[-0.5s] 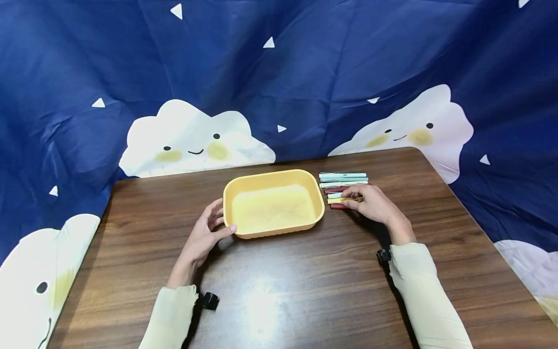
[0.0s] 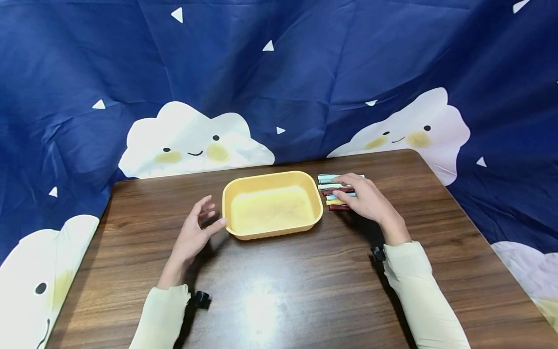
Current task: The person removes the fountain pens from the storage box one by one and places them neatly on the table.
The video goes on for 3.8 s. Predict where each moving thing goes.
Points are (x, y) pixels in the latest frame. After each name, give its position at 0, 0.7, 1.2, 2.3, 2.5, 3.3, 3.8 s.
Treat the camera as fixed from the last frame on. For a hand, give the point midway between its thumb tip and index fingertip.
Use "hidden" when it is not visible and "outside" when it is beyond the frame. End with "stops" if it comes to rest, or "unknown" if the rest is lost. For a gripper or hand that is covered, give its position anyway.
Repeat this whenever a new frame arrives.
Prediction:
left hand: (226, 207) (219, 196) (234, 198) unknown
right hand: (339, 188) (314, 183) (295, 189) (296, 187) (295, 187) (300, 188) (305, 187)

